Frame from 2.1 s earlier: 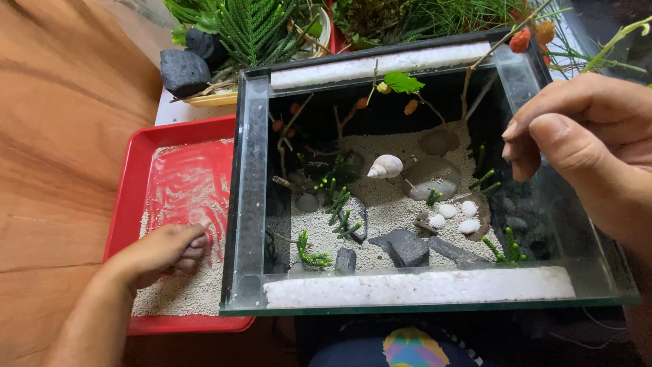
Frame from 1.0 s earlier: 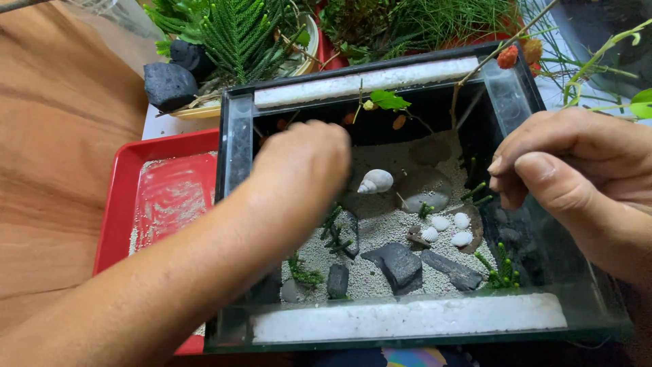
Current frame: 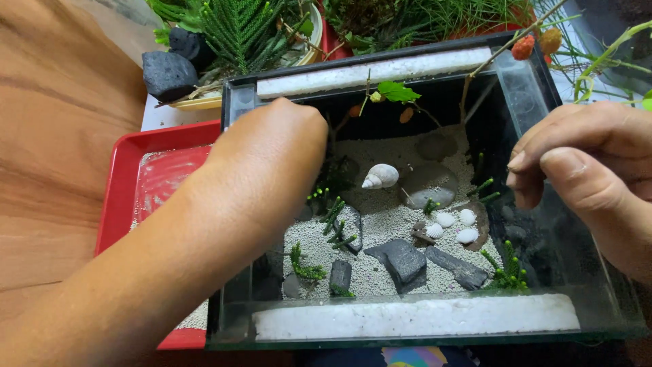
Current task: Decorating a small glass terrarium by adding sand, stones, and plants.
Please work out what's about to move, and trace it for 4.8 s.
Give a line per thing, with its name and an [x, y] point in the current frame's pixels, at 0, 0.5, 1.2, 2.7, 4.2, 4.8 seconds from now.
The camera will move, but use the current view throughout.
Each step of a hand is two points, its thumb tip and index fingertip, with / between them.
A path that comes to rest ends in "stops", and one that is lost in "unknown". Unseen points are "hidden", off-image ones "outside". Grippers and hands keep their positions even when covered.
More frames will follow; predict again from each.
coarse white sand: [196, 318] [196, 318] hidden [131, 326] [133, 310] [140, 311]
left hand: [285, 158]/[300, 165] [303, 166]/[317, 168] [333, 190]/[346, 188] [238, 255]/[246, 222] [207, 279]/[210, 274] [227, 264]/[222, 256]
right hand: [558, 154]/[518, 164] [554, 152]/[516, 159] [551, 153]/[516, 158] [542, 118]/[516, 133] [554, 110]/[525, 116] [539, 130]/[512, 140]

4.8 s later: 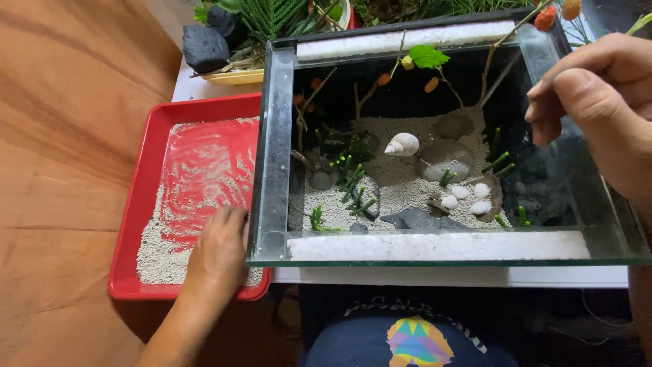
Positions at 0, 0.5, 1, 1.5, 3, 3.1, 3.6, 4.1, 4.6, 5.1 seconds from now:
coarse white sand: [168, 260] [166, 261] [164, 259] [206, 270] hidden [241, 259] stops
left hand: [251, 224]/[246, 217] [224, 247]/[245, 233] [256, 246]/[256, 236] [235, 215]/[225, 240] [389, 159]/[388, 176] [354, 111]/[350, 112] [368, 161]/[382, 173] [331, 121]/[342, 123] [332, 116]/[341, 120] [330, 158]/[335, 157]
right hand: [565, 74]/[538, 91] [555, 75]/[528, 93] [554, 76]/[528, 95] [546, 76]/[522, 93] [555, 95]/[525, 109] [551, 94]/[523, 110] [556, 91]/[525, 105] [562, 93]/[529, 105] [565, 93]/[532, 106] [569, 95]/[536, 106]

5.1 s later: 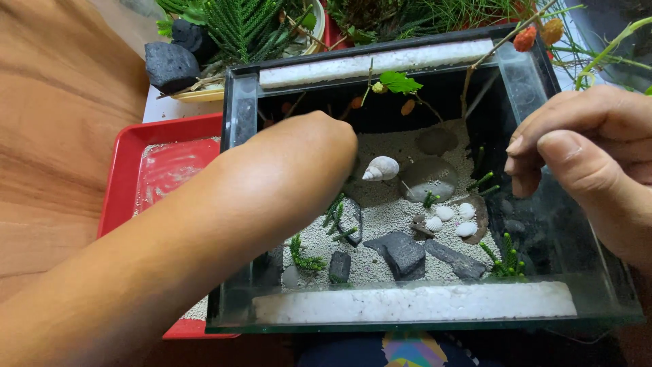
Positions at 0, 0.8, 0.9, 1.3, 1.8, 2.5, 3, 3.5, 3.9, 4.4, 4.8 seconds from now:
left hand: [305, 193]/[311, 190] [334, 165]/[353, 159] [332, 171]/[340, 178] [342, 171]/[354, 167] [366, 154]/[352, 161] [371, 163]/[347, 165] [386, 135]/[344, 173] [378, 158]/[395, 151] [399, 157]/[380, 171] [187, 80]/[219, 63] [142, 230]/[144, 217]
right hand: [555, 143]/[519, 148] [544, 141]/[508, 149] [542, 138]/[507, 149] [517, 129]/[497, 146] [457, 162]/[452, 173] [445, 155]/[460, 166] [518, 68]/[441, 102] [468, 142]/[427, 152] [453, 153]/[429, 155] [460, 152]/[437, 154] [457, 143]/[433, 144]

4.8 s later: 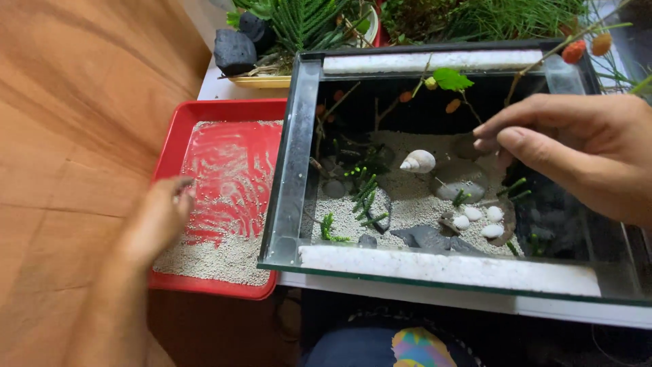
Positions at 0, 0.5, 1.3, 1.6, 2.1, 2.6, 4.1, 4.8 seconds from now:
coarse white sand: [212, 260] [226, 258] [225, 257] [227, 257] [235, 251] [228, 255] [231, 250] [225, 253]
left hand: [190, 193]/[192, 183] [224, 177]/[223, 152] [212, 153]/[212, 150] [219, 138]/[207, 121] [247, 179]/[248, 167] [217, 181]/[225, 166] [238, 173]/[249, 154] [226, 176]/[234, 154]
right hand: [502, 135]/[479, 136] [499, 136]/[476, 136] [506, 136]/[479, 135] [507, 141]/[480, 135] [512, 137]/[486, 136] [514, 133]/[488, 133] [530, 128]/[492, 129] [533, 125]/[497, 125]

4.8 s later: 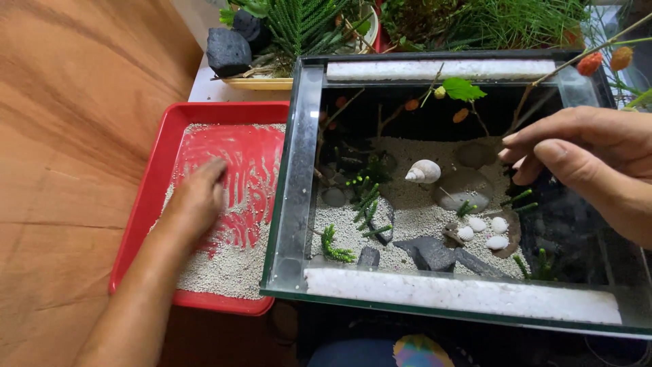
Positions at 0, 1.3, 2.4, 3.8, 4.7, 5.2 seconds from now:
coarse white sand: [219, 272] [227, 254] [237, 256] [177, 243] [189, 233] [189, 233]
left hand: [217, 185]/[225, 161] [234, 181]/[253, 160] [226, 205]/[235, 192] [238, 198]/[227, 202] [408, 199]/[384, 190] [359, 123]/[357, 136]
right hand: [547, 144]/[506, 141] [553, 143]/[512, 136] [560, 146]/[515, 139] [537, 152]/[503, 151] [557, 148]/[520, 144] [557, 151]/[518, 148]

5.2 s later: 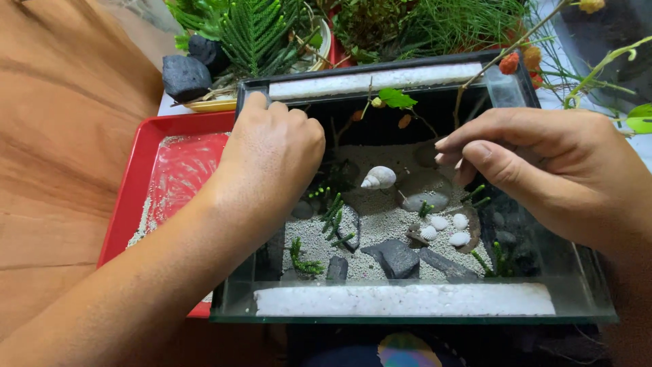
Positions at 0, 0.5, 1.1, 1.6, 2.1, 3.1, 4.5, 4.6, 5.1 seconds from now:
coarse white sand: [124, 268] [124, 268] [186, 294] [132, 285] [130, 284] [115, 291] [124, 291] [124, 294] [117, 282]
left hand: [304, 137]/[304, 150] [134, 228]/[139, 221] [191, 216]/[197, 217] [220, 238]/[224, 224] [221, 234]/[227, 224] [225, 239]/[231, 227] [218, 258]/[217, 239] [232, 258]/[232, 236] [234, 263]/[239, 242]
right hand: [471, 151]/[441, 151] [477, 147]/[440, 141] [468, 136]/[439, 134] [458, 147]/[433, 150] [463, 147]/[437, 146] [465, 135]/[438, 138] [472, 140]/[441, 136] [470, 137]/[440, 137] [458, 142]/[431, 143]

